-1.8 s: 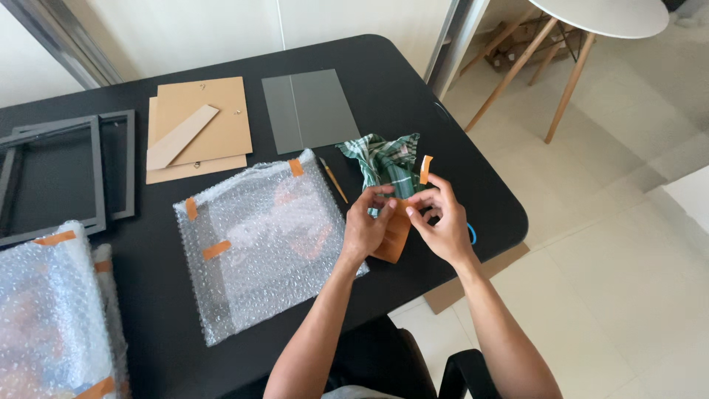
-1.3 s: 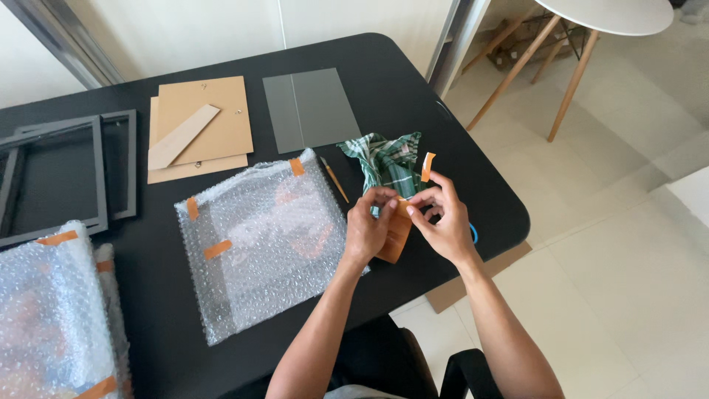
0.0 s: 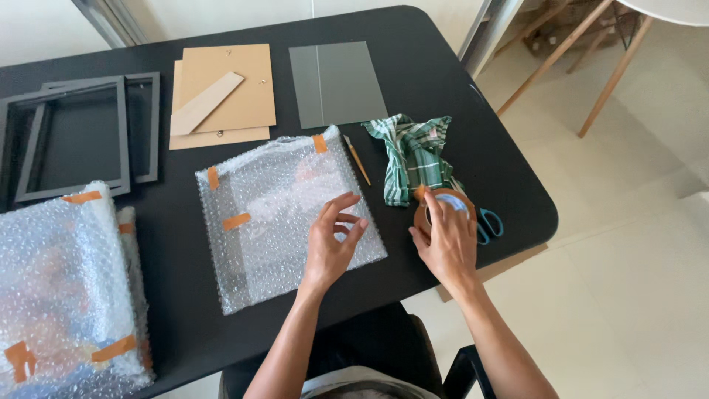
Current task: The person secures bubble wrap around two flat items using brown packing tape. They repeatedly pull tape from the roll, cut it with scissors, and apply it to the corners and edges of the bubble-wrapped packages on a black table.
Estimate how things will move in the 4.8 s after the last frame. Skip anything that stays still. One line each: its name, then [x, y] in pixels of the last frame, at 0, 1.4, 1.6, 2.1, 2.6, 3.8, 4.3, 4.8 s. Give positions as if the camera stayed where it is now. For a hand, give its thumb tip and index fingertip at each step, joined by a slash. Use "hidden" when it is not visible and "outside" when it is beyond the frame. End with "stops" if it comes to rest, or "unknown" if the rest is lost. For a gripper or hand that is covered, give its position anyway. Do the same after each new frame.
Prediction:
short strip of brown tape: [422, 193] [366, 250] [397, 223] [386, 216] [372, 236] [374, 228] [364, 259] [357, 250]
left hand: [366, 223]/[358, 197] [348, 257]/[357, 246] [345, 266]/[349, 250] [351, 258]/[349, 258] [361, 276]/[358, 258] [351, 250]/[348, 252] stops
right hand: [416, 229]/[426, 191] [375, 259]/[376, 260] [398, 244]/[404, 236] [381, 266]/[384, 220] [368, 263]/[370, 239] [381, 240]/[383, 242] [371, 259]/[382, 247] [362, 259]/[367, 245]

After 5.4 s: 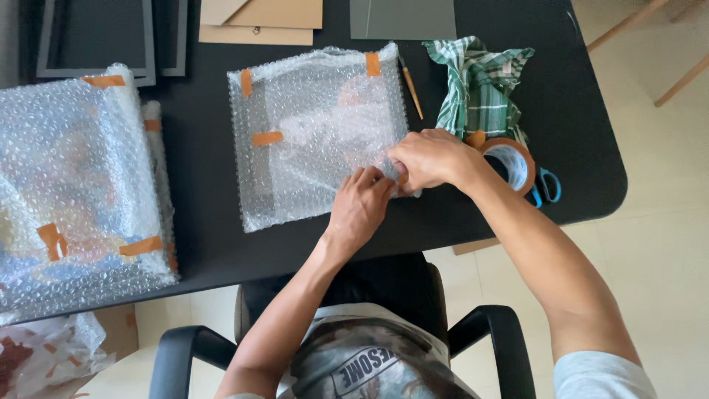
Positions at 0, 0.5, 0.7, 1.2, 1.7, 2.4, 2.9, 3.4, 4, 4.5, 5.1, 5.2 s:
roll of brown packing tape: [504, 167] [504, 167] [504, 167] [504, 167] [504, 167] [504, 167] [504, 167] [504, 167] [499, 176] [499, 185] [464, 187] [463, 187]
left hand: [391, 189]/[390, 189] [396, 195]/[389, 187] [396, 191]/[389, 186] [396, 192]/[387, 184] [398, 196]/[391, 186] [401, 207]/[392, 179] [358, 213]/[350, 186] [341, 222]/[329, 201] [459, 146]/[473, 125] [490, 150]/[486, 147] [467, 158]/[481, 144] [467, 155]/[486, 144]
right hand: [405, 192]/[409, 177] [404, 177]/[405, 174] [401, 172]/[401, 168] [398, 171]/[404, 153] [400, 173]/[407, 156] [407, 173]/[406, 159] [386, 186]/[389, 174] [390, 199]/[393, 184] [470, 199]/[484, 187] [481, 202]/[495, 197] [456, 207]/[466, 207] [452, 209]/[465, 210]

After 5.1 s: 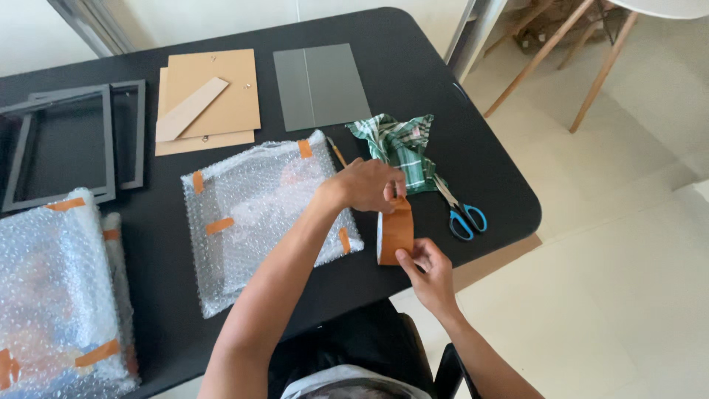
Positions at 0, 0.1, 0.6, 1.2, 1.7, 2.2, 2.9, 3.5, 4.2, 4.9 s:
left hand: [391, 209]/[400, 196] [391, 207]/[405, 195] [395, 223]/[405, 201] [411, 205]/[413, 171] [394, 202]/[397, 194] [398, 202]/[400, 199] [400, 194]/[398, 193] stops
right hand: [393, 252]/[404, 251] [390, 255]/[404, 254] [446, 217]/[454, 210] [392, 253]/[419, 205] [403, 246]/[430, 200] [464, 231]/[475, 219] [461, 245]/[466, 207] [456, 251]/[454, 213] [452, 234]/[448, 209] [447, 244]/[446, 213]

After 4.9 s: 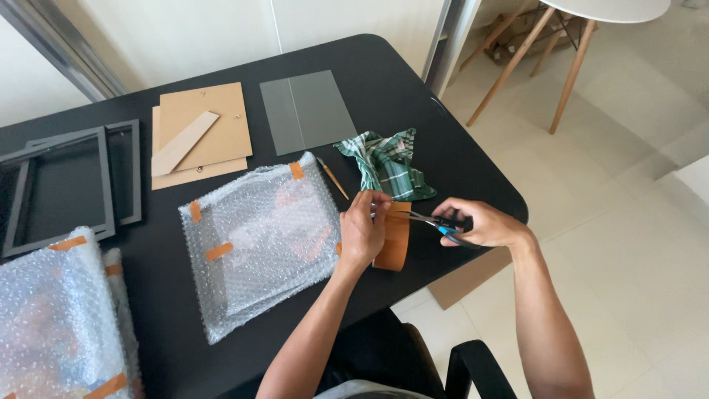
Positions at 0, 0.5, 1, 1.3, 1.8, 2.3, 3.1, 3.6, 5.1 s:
roll of brown packing tape: [392, 241] [391, 240] [389, 239] [405, 218] [418, 213] stops
blue-handled scissors: [434, 223] [443, 216] [448, 228] stops
short strip of brown tape: [400, 206] [396, 202] [382, 188] [372, 187] [357, 215] [309, 226] [223, 295] [226, 282] [218, 283]
left hand: [389, 206]/[389, 204] [382, 202]/[381, 198] [367, 191]/[369, 190] [359, 189]/[353, 180] [341, 240]/[328, 200] [234, 314]/[245, 287] [229, 324]/[231, 324] [242, 317]/[237, 320] [224, 330]/[220, 329]
right hand: [437, 249]/[434, 220] [444, 233]/[449, 227] [379, 256]/[396, 264] [387, 241]/[407, 245] [359, 219]/[364, 209] [316, 239]/[319, 224] [253, 314]/[226, 302] [255, 315]/[230, 287] [240, 317]/[221, 289]

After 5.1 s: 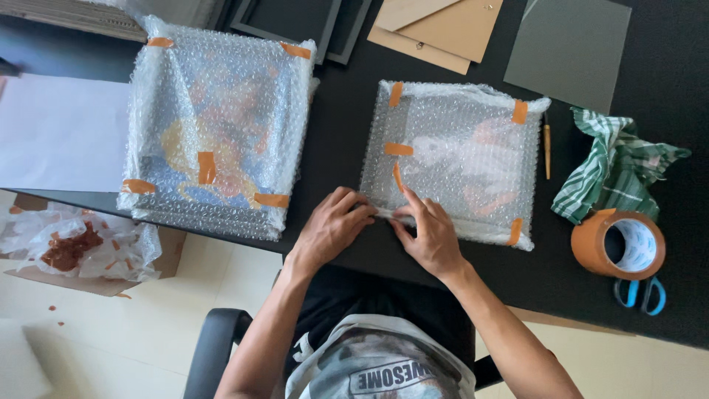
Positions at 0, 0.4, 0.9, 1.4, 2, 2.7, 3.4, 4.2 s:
short strip of brown tape: [398, 176] [398, 175] [397, 198] [382, 214] [385, 207] [384, 211] [386, 209] [388, 207]
left hand: [376, 219]/[372, 216] [369, 208]/[370, 202] [372, 214]/[369, 209] [372, 215]/[368, 211] [376, 224]/[372, 205] [378, 219]/[372, 203] stops
right hand: [392, 217]/[402, 186] [394, 221]/[401, 186] [394, 214]/[400, 196] [382, 227]/[387, 215] [381, 215]/[389, 203] [385, 199]/[388, 198] [382, 207]/[384, 196] [436, 198]/[444, 175]

